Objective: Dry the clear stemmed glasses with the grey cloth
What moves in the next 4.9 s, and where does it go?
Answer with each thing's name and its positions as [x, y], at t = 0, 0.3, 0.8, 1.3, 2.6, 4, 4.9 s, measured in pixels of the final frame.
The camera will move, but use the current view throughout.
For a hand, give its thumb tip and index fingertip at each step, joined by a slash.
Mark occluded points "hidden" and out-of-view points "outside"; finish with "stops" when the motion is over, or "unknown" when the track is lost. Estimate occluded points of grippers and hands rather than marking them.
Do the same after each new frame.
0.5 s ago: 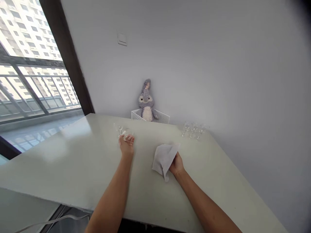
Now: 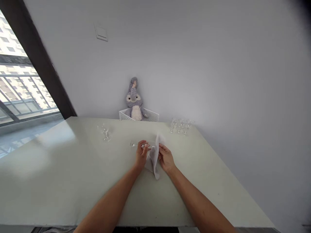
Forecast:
grey cloth: [155, 157] [151, 158] [154, 153] [152, 152] [153, 152] [153, 146] [157, 141]
clear stemmed glass: [142, 146] [143, 145] [145, 147] [145, 148] [147, 147] hidden [156, 143]
left hand: [147, 145]/[146, 142] [145, 143]/[145, 141] [150, 149]/[152, 141] [150, 148]/[152, 142] [147, 144]/[150, 143] [146, 150]/[144, 153] [152, 152]/[154, 144]
right hand: [158, 148]/[157, 146] [152, 156]/[150, 147] [158, 148]/[153, 147] [153, 153]/[150, 152] [149, 157]/[150, 160] [152, 156]/[149, 150] [156, 149]/[154, 144]

